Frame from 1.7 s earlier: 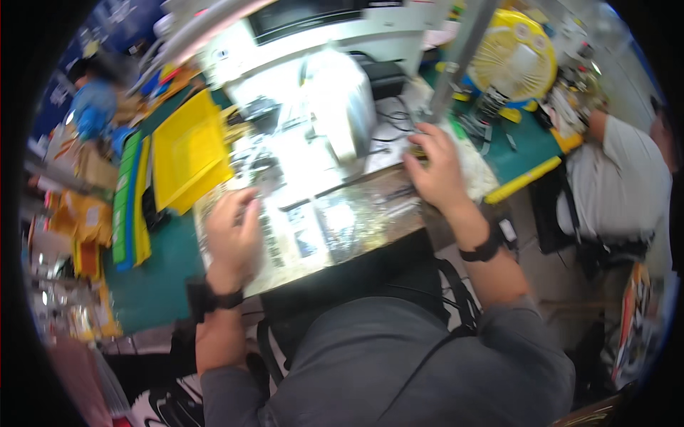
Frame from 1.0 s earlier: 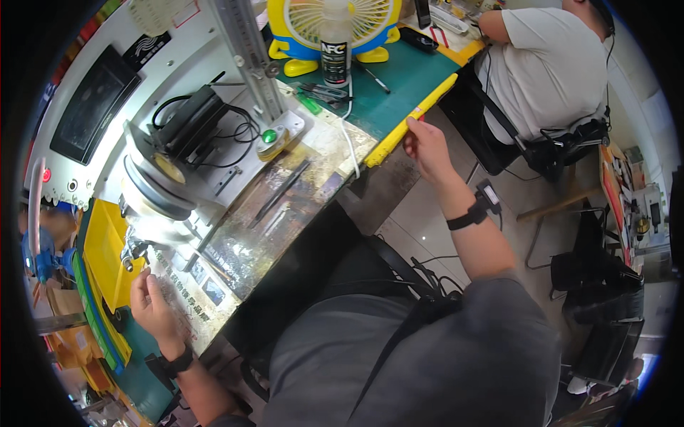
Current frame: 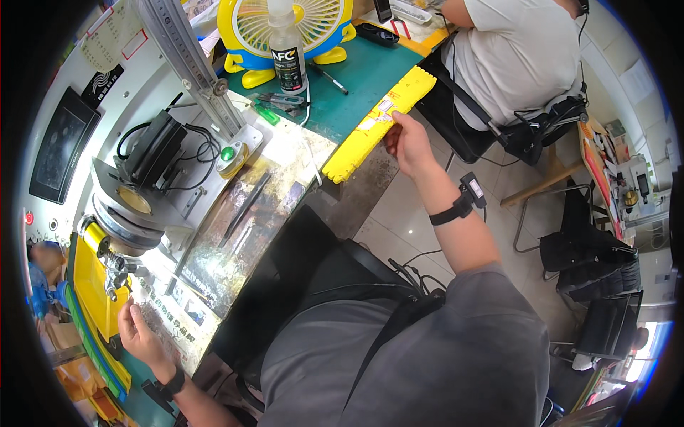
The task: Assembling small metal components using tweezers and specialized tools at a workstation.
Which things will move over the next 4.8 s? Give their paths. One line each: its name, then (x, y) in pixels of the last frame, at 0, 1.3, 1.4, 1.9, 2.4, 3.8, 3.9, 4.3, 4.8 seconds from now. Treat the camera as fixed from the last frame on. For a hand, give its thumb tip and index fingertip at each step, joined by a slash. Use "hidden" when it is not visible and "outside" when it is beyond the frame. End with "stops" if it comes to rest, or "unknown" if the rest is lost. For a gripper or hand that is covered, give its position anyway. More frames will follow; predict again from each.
long yellow foam winding board: (379, 123) (304, 151) stops
slim black utility knife: (247, 206) (247, 206) (250, 213) (169, 279) (133, 263) (225, 225) stops
thin clear line with small metal hook: hidden hidden hidden (103, 289) (129, 295) hidden hidden hidden (153, 296)
left hand: (132, 308)/(131, 301) (119, 291)/(113, 267) (119, 289)/(119, 269) (94, 298)/(96, 291) (126, 313)/(128, 310) (125, 292)/(119, 291) (133, 291)/(129, 289) (138, 279)/(143, 287) (147, 308)/(141, 305)
right hand: (395, 112)/(387, 120) (252, 211)/(241, 204) (247, 218)/(239, 209) (164, 294)/(171, 300) (134, 273)/(142, 284) (173, 311)/(163, 293) (158, 302)/(153, 284) (133, 260)/(130, 258) (157, 284)/(160, 288)

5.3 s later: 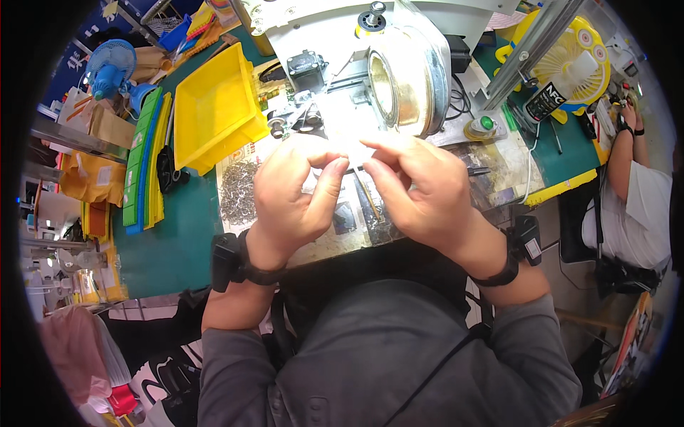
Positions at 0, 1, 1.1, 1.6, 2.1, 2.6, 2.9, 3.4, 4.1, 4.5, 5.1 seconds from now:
slim black utility knife: (477, 171) (477, 171) (477, 171) (477, 171) (477, 171) (477, 171) (477, 171) (477, 171) (487, 172) (478, 156) (430, 130)
small white glue bottle: hidden hidden (624, 68) (464, 112) (454, 111) (596, 127) (624, 105) hidden hidden hidden hidden
left hand: (341, 162)/(337, 160) (321, 159)/(326, 156) (328, 162)/(329, 156) (349, 159)/(341, 156) (351, 162)/(343, 154) (348, 163)/(343, 160) (327, 161)/(324, 160) (327, 160)/(325, 160) (351, 162)/(347, 157) stops
right hand: (368, 166)/(370, 150) (575, 57)/(582, 68) (604, 64)/(606, 75) (450, 139)/(466, 91) (440, 135)/(449, 85) (612, 135)/(608, 109) (626, 101)/(623, 95) (606, 66)/(601, 67) (502, 164)/(500, 162) (538, 155)/(498, 133) (450, 130)/(429, 115)

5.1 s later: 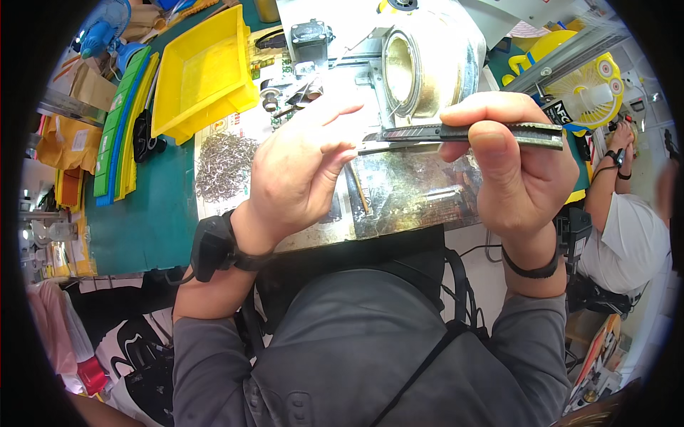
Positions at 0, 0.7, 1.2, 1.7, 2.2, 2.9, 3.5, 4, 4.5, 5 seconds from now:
slim black utility knife: (465, 133) (472, 170) (452, 161) stops
thin clear line with small metal hook: (361, 148) hidden hidden hidden hidden (373, 179) hidden hidden hidden (382, 194)
left hand: (351, 149)/(350, 138) (350, 157)/(351, 147) (318, 138)/(317, 138) (420, 193)/(432, 176) (398, 198)/(389, 202) (346, 140)/(384, 117) (291, 158)/(289, 155) (275, 146)/(273, 148) (311, 182)/(312, 178) (358, 200)/(354, 191)
right hand: (484, 138)/(453, 112) (507, 160)/(490, 146) (473, 102)/(477, 98) (441, 196)/(453, 192) (527, 151)/(533, 129) (418, 190)/(433, 192) (586, 57)/(589, 30) unknown

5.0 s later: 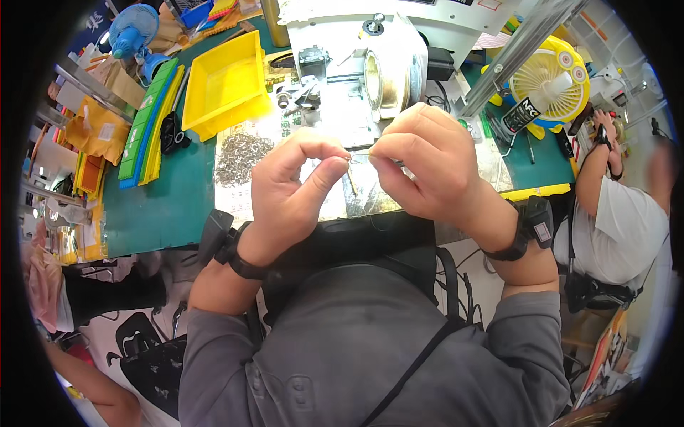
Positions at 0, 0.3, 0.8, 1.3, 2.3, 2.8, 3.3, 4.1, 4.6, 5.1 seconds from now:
thin clear line with small metal hook: (358, 156) (363, 156) (363, 155) (364, 161) (546, 267) (508, 200) (500, 198) (501, 198) hidden hidden
left hand: (342, 162)/(340, 158) (345, 160)/(342, 155) (346, 160)/(343, 152) (352, 164)/(348, 153) (401, 218)/(391, 170) (464, 215)/(492, 189) (457, 215)/(487, 187) (456, 217)/(487, 187) (469, 219)/(498, 190) (475, 219)/(511, 197)
right hand: (379, 157)/(384, 154) (384, 158)/(388, 154) (385, 158)/(389, 154) (383, 166)/(388, 160) (560, 254)/(549, 247) (514, 206)/(509, 207) (502, 200)/(498, 201) (501, 205)/(507, 203) (499, 209)/(500, 208) (496, 211)/(494, 211)

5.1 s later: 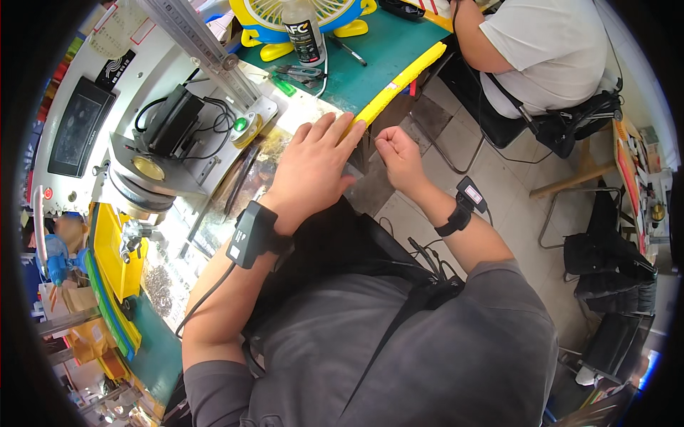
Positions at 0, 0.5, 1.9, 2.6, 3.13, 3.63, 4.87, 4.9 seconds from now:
left hand: (348, 177)/(361, 124) (344, 174)/(357, 125) (200, 305)/(186, 287) (181, 317)/(180, 314) (213, 312)/(179, 290) (167, 292)/(158, 284) (138, 262)/(136, 262) (139, 262)/(137, 261)
right hand: (377, 142)/(376, 143) (381, 141)/(380, 142) (348, 143)/(347, 150) (213, 297)/(193, 286) (236, 292)/(213, 282) (234, 287)/(226, 287) (148, 222)/(146, 219) (148, 221)/(146, 219)

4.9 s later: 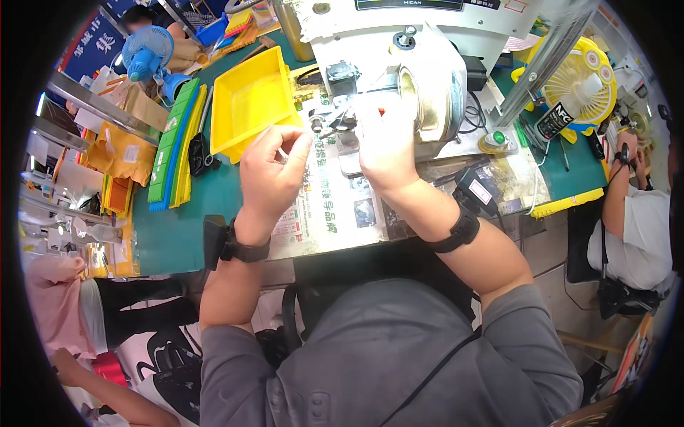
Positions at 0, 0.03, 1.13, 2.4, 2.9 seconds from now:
left hand: (307, 140)/(302, 138) (307, 141)/(302, 138) (348, 137)/(336, 140) (362, 140)/(352, 145) (409, 139)/(396, 144)
right hand: (355, 119)/(353, 114) (355, 118)/(353, 114) (389, 98)/(383, 104) (405, 102)/(395, 106) (446, 120)/(430, 114)

